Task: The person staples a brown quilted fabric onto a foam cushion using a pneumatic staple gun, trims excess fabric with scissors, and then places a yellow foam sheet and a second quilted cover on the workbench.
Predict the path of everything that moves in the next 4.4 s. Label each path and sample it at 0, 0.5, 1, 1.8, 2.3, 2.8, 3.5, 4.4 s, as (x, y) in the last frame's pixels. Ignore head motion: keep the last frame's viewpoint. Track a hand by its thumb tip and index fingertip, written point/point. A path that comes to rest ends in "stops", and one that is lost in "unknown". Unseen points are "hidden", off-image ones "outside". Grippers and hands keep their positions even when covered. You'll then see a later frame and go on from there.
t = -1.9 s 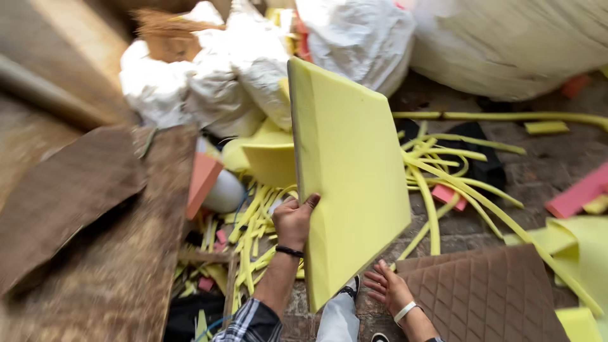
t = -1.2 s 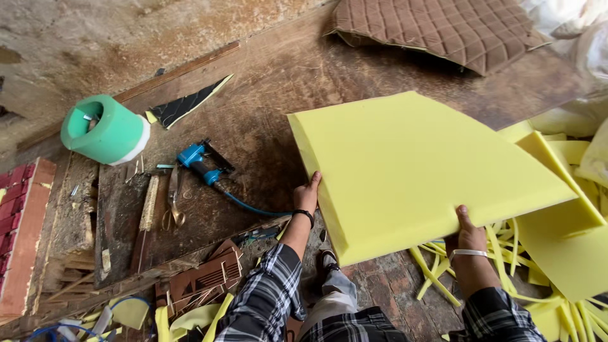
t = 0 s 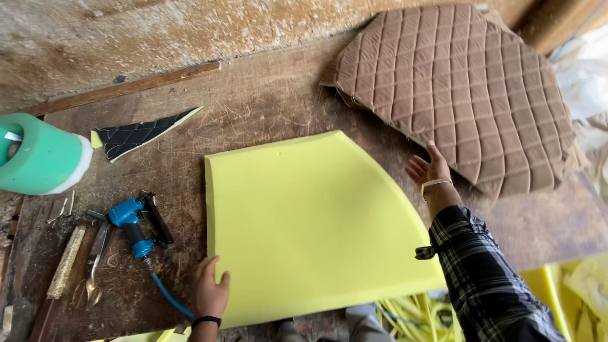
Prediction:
brown quilted fabric with black backing: (451, 95) (454, 101) (353, 183) (305, 196) (317, 188) (314, 196) (368, 158) (361, 163)
left hand: (227, 274)/(218, 261) (296, 240)/(293, 234) (236, 237)/(225, 223) (322, 261)/(314, 230) (297, 249)/(277, 223) (315, 273)/(279, 234) (258, 236)/(272, 237) (247, 181)/(241, 180)
right hand: (432, 146)/(432, 155) (420, 125)/(409, 122) (350, 266)/(355, 280) (329, 317)/(333, 325) (368, 269)/(367, 275) (390, 190)/(394, 191) (323, 305)/(318, 297) (396, 241)/(392, 248)

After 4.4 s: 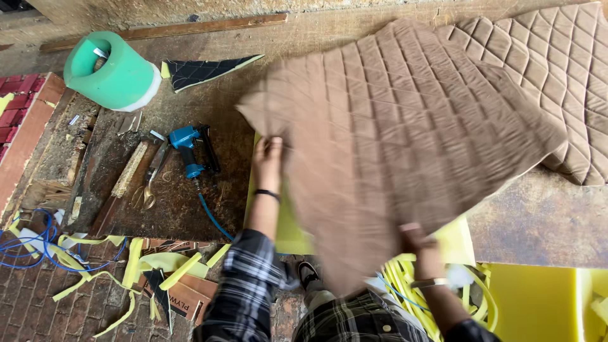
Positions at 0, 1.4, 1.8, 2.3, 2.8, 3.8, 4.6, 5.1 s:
yellow foam cushion with plywood backing: (290, 228) (290, 228) (290, 228) (290, 228) (290, 228) (290, 228) (290, 228) (330, 160)
brown quilted fabric with black backing: (394, 143) (354, 182) (355, 182) (363, 184) (366, 184) (451, 131) (250, 112) (232, 111)
left hand: (277, 139)/(271, 137) (320, 224)/(312, 204) (327, 225)/(320, 198) (281, 216)/(266, 196) (262, 219)/(237, 210) (290, 183)/(311, 189) (249, 259)/(257, 261) (224, 207)/(216, 202)
right hand: (411, 228)/(404, 233) (418, 282)/(413, 299) (381, 245)/(387, 241) (406, 243)/(451, 217) (418, 244)/(465, 224) (419, 152)/(421, 129) (386, 231)/(402, 214) (409, 220)/(432, 223)

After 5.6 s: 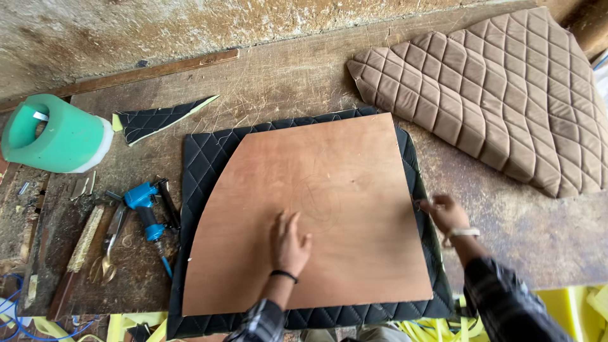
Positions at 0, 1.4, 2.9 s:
brown quilted fabric with black backing: (207, 166) (219, 156) (212, 178)
left hand: (307, 237)/(296, 214) (332, 229)/(317, 207) (200, 276)/(192, 272)
right hand: (422, 203)/(436, 198) (390, 164)/(397, 154) (385, 269)/(395, 258)

